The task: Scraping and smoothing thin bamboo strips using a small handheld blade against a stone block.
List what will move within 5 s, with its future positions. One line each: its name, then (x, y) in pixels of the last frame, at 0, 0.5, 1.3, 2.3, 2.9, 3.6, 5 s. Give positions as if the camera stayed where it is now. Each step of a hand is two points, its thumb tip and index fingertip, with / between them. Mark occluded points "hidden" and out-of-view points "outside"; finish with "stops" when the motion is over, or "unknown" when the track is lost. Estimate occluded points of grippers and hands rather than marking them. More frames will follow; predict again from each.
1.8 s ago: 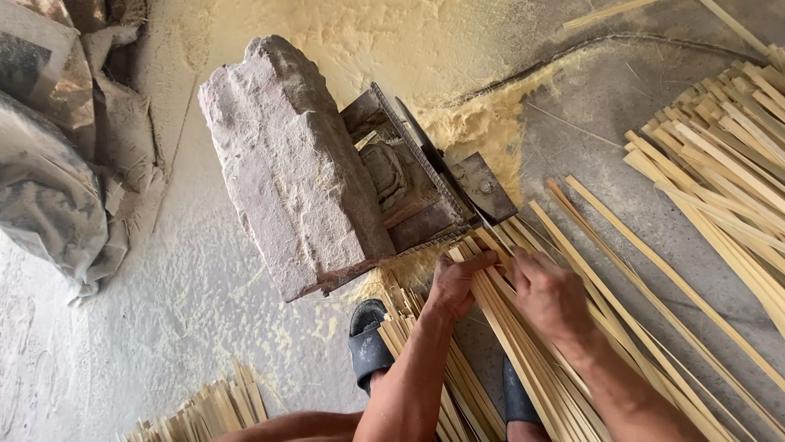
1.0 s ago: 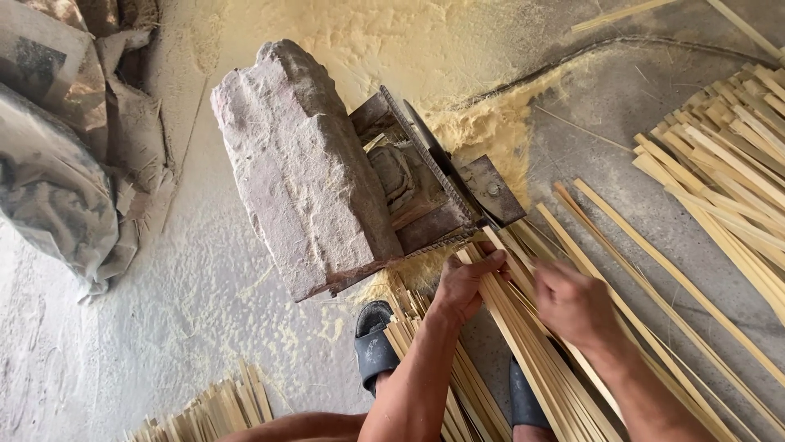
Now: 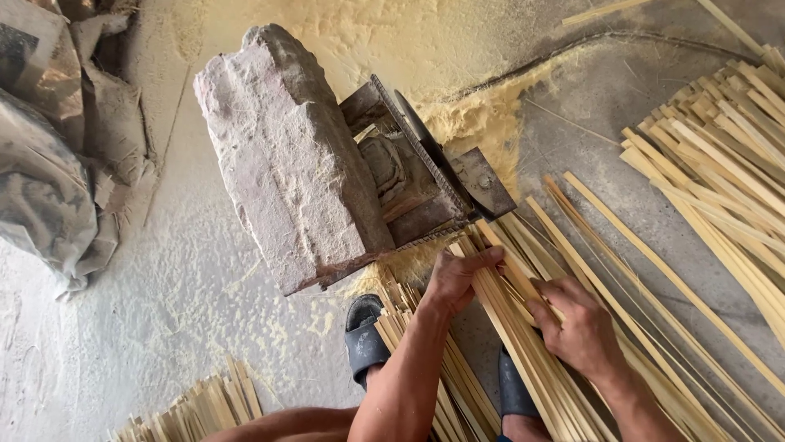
right hand: (539, 300)/(545, 289) (508, 256)/(506, 246) (512, 260)/(509, 251) (543, 279)/(542, 266) (520, 269)/(517, 269) (510, 260)/(507, 243) (529, 307)/(528, 298)

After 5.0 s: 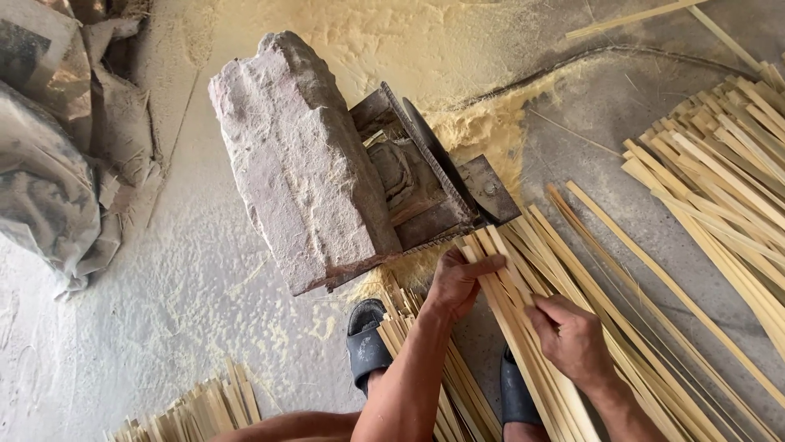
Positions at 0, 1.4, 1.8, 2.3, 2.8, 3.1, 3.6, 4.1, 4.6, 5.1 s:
bundle of bamboo strips: (527, 350) (529, 344) (532, 344) (530, 345) (529, 344) (529, 343) (528, 342) (542, 341) stops
right hand: (532, 309)/(531, 300) (529, 273)/(527, 267) (542, 278)/(539, 269) (531, 306)/(530, 305) (533, 278)/(532, 265) (511, 255)/(508, 251) (533, 282)/(531, 281) (554, 288)/(557, 272) (526, 272)/(524, 259) (545, 302)/(549, 290)

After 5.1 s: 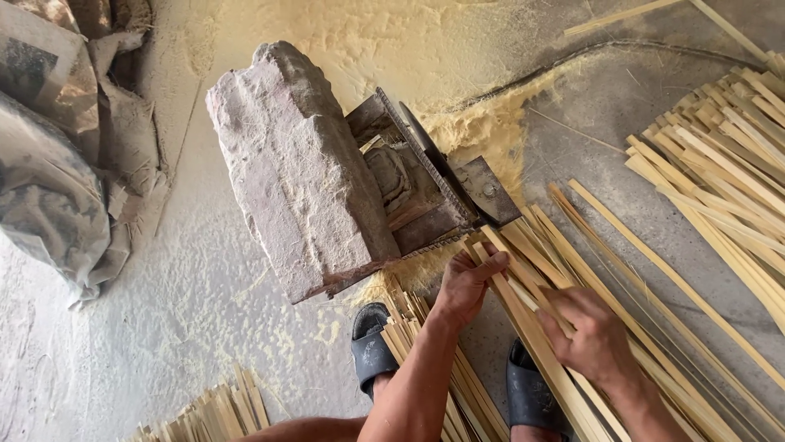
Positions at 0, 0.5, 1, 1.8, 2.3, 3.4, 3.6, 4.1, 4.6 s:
bundle of bamboo strips: (540, 346) (543, 349) (536, 346) (538, 346) (531, 344) (530, 345) (529, 348) (539, 320) hidden
left hand: (501, 258)/(501, 258) (497, 260)/(498, 253) (489, 254)/(494, 245) (506, 273)/(504, 246) (496, 262)/(495, 247) (489, 255)/(496, 254) (497, 258)/(500, 252) (500, 269)/(506, 264) (494, 238)/(514, 241)
right hand: (548, 304)/(551, 292) (524, 271)/(521, 260) (533, 282)/(532, 274) (536, 284)/(532, 281) (541, 288)/(546, 267) (534, 272)/(530, 268) (543, 305)/(547, 294) (514, 266)/(512, 258) (537, 291)/(535, 280)

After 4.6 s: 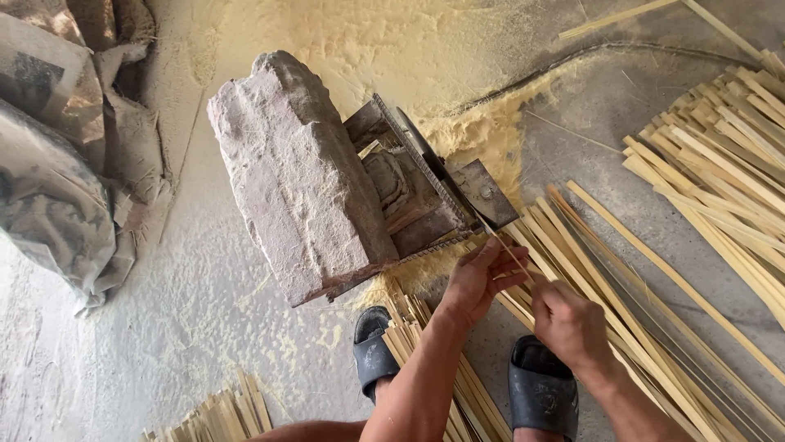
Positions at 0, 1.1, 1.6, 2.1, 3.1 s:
bunch of loose bamboo strips: (618, 338) (636, 367) (633, 365) outside outside
thin bamboo strip: hidden hidden hidden (627, 394) outside
left hand: (491, 239)/(511, 241) (589, 294)/(559, 294) (597, 304)/(583, 302) (619, 359)/(624, 319) (606, 327)/(628, 325)
right hand: (534, 291)/(532, 280) (602, 380)/(657, 349) (598, 414)/(642, 371) outside (668, 391)/(655, 368)

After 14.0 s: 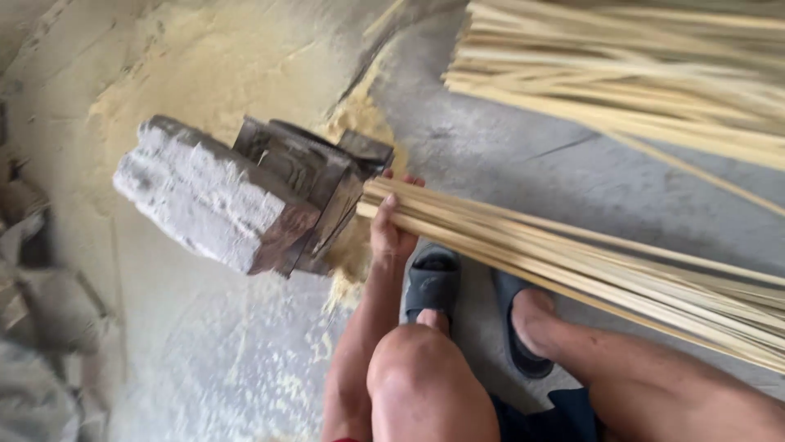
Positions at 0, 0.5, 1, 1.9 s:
bundle of bamboo strips: (577, 268) (602, 272) (626, 275) (412, 230)
thin bamboo strip: hidden outside (342, 183) (410, 186)

